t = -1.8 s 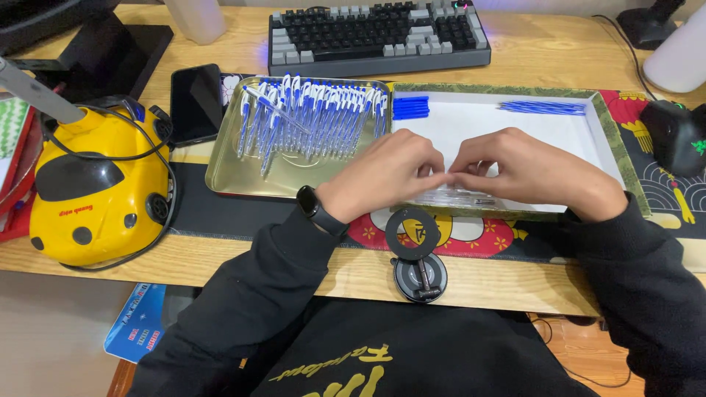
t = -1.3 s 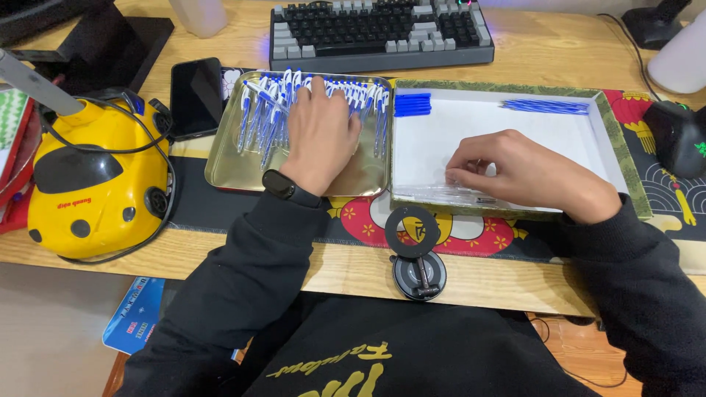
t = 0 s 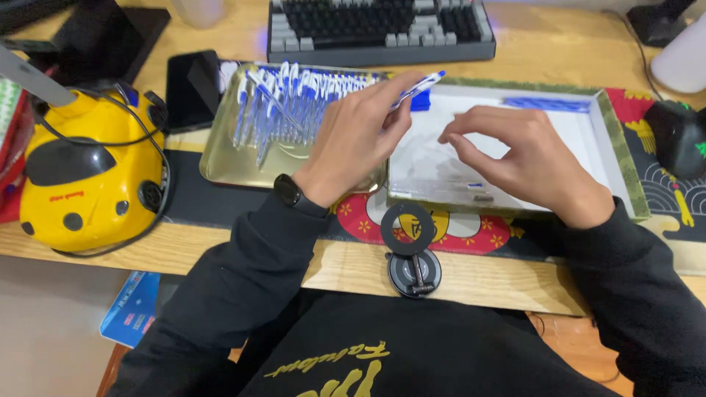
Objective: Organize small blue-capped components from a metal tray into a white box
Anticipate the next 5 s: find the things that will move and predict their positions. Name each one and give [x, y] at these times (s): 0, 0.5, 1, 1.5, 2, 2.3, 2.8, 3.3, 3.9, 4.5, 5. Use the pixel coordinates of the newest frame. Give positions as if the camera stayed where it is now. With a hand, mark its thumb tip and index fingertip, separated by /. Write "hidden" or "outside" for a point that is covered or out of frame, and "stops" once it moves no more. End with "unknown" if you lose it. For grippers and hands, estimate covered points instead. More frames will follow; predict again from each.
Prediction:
clear pen barrel with white clip: [410, 93] [435, 113] [433, 113] [441, 111] [452, 116] [449, 120] [440, 116] [449, 101] [447, 110] stops
blue pen plunger: [439, 75] [471, 97] [465, 92] [466, 93] [483, 102] [482, 104] [479, 106] [524, 67] hidden hidden hidden
left hand: [404, 105]/[422, 77] [434, 126]/[446, 106] [434, 121]/[451, 101] [431, 121]/[452, 100] [440, 127]/[465, 104] [441, 129]/[466, 110] [438, 128]/[441, 110] [430, 113]/[454, 87] [428, 123]/[453, 93] [430, 122]/[452, 97] [429, 125]/[451, 102]
right hand: [451, 140]/[445, 144] [438, 153]/[440, 152] [438, 148]/[440, 165] [435, 152]/[439, 171] [489, 95]/[478, 139] [482, 98]/[479, 140] [496, 91]/[492, 137] [549, 53]/[535, 73] [417, 132]/[426, 129] [412, 128]/[415, 128] [425, 121]/[424, 125]

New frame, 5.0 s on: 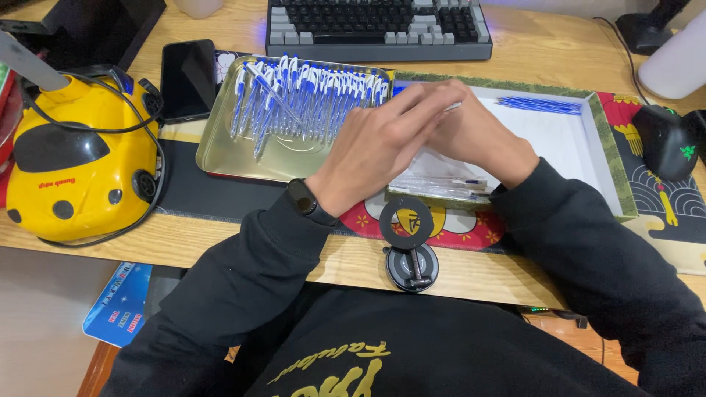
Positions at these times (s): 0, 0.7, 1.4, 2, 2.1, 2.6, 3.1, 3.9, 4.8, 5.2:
clear pen barrel with white clip: [450, 107] [420, 112] [423, 110] [439, 114] [439, 114] [438, 115] [440, 118] [437, 128] [440, 131] [479, 131]
thin blue ink refill: hidden hidden [475, 103] [542, 116] [543, 111] [522, 114] [530, 106] hidden hidden hidden
left hand: [434, 118]/[457, 95] [413, 111]/[436, 111] [415, 113]/[459, 97] [429, 119]/[445, 106] [427, 119]/[443, 106] [427, 120]/[445, 107] [429, 125]/[447, 112] [434, 134]/[439, 123] [421, 132]/[466, 118] [469, 147]/[493, 116]
right hand: [427, 115]/[426, 118] [445, 127]/[436, 125] [493, 102]/[488, 105] [583, 112]/[585, 120] [591, 116]/[583, 119] [535, 124]/[531, 127] [544, 123]/[536, 124] [514, 113]/[503, 111] [490, 151]/[481, 146] [593, 186]/[574, 188]

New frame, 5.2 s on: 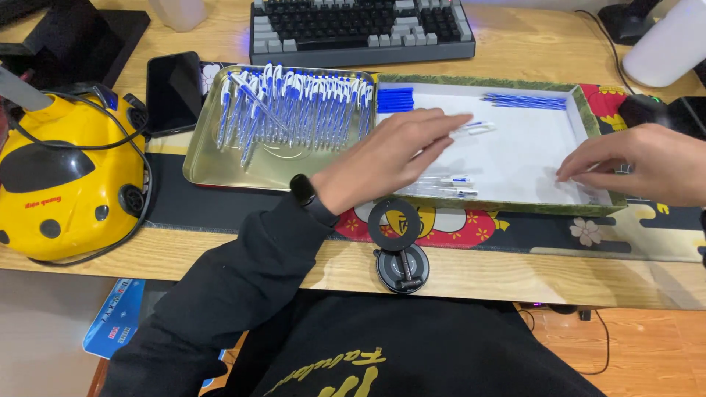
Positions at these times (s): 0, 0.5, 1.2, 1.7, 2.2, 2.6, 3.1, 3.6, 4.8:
clear pen barrel with white clip: [458, 131] [446, 159] [432, 167] hidden hidden hidden hidden hidden hidden
left hand: [449, 148]/[470, 116] [449, 163]/[459, 158] [437, 164]/[420, 172] [341, 101]/[335, 91] [330, 117]/[325, 119] [352, 115]/[335, 123] [360, 113]/[347, 114] [255, 79]/[214, 66] [267, 91]/[268, 100]
right hand: [578, 180]/[560, 183] [581, 191]/[570, 197] [446, 162]/[447, 166] [420, 175]/[419, 179] [417, 174]/[411, 179] [418, 175]/[410, 179] stops

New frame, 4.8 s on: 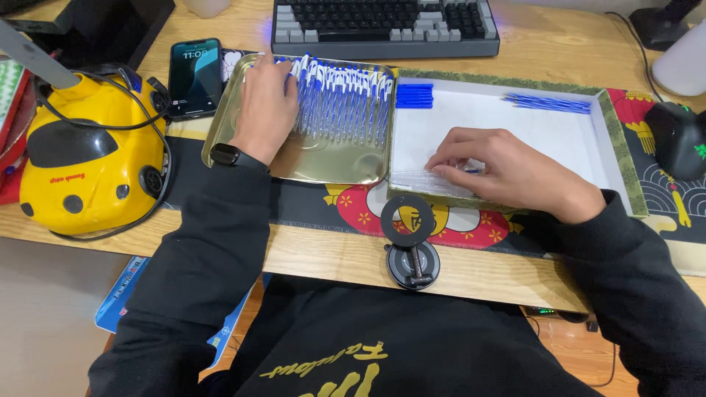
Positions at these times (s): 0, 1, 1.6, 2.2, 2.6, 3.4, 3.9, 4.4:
clear pen barrel with white clip: hidden [452, 117] [449, 119] [447, 104] [451, 105] [455, 117] hidden hidden
blue pen plunger: hidden [488, 98] [482, 101] [468, 90] [469, 91] [482, 97] [491, 100] [450, 131]
left hand: [288, 76]/[288, 85] [455, 134]/[470, 91] [426, 125]/[463, 96] [426, 126]/[457, 92] [421, 127]/[456, 93] [454, 124]/[467, 101] [419, 126]/[477, 96] [419, 121]/[471, 89]
right hand: [435, 173]/[427, 174] [460, 133]/[452, 137] [451, 133]/[437, 147] [445, 138]/[440, 155] [451, 130]/[453, 157] [477, 95]/[493, 138] [498, 88]/[488, 123] [465, 131]/[459, 127]

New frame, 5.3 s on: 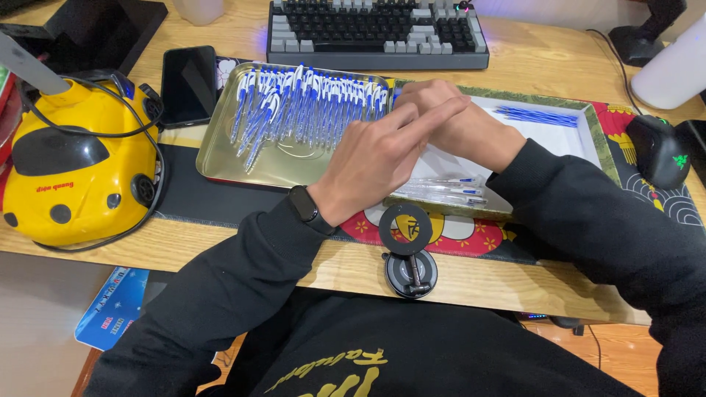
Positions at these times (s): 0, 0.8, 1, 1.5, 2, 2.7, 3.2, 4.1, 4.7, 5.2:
clear pen barrel with white clip: hidden [433, 118] [424, 120] [419, 136] [423, 129] [416, 125] [411, 125] stops
thin blue ink refill: hidden hidden hidden hidden [463, 135] [483, 135] [532, 129] [546, 124] [553, 127] [533, 128]
left hand: [422, 132]/[463, 103] [435, 128]/[448, 97] [426, 129]/[430, 114] [419, 146]/[437, 137] [405, 139]/[453, 117] [388, 136]/[441, 121] [387, 138]/[438, 121] [389, 138]/[438, 121] stops
right hand: [409, 123]/[414, 124] [425, 125]/[412, 111] [449, 128]/[441, 111] [442, 155]/[453, 144] [475, 144]/[475, 145] [516, 131]/[508, 121] [542, 130]/[541, 131] [531, 126]/[527, 129] [567, 131]/[553, 128] [551, 129]/[542, 127]

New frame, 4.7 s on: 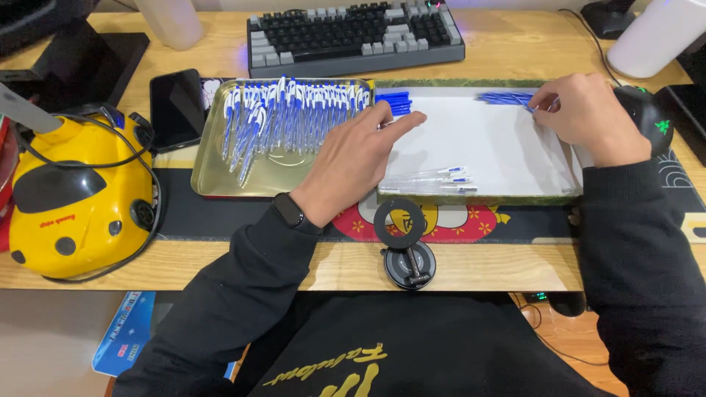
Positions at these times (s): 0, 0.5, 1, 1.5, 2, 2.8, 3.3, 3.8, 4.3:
clear pen barrel with white clip: [386, 125] [387, 125] [385, 128] [385, 129] [407, 134] [410, 142] [416, 144] [419, 137] [451, 160]
thin blue ink refill: [532, 109] [512, 113] [512, 105] [512, 105] hidden hidden hidden hidden hidden
left hand: [373, 137]/[416, 115] [375, 137]/[418, 116] [377, 137]/[420, 117] [378, 138]/[421, 118] [399, 143]/[417, 116] [415, 133]/[420, 144] [424, 138]/[427, 147] [405, 142]/[428, 127] [462, 166]/[450, 162]
right hand: [546, 112]/[532, 111] [529, 111]/[520, 111] [521, 99]/[511, 100] [514, 95]/[506, 99] [479, 102]/[471, 109] [439, 154]/[425, 147] [437, 162]/[425, 157] [456, 150]/[452, 142] [569, 179]/[557, 179]

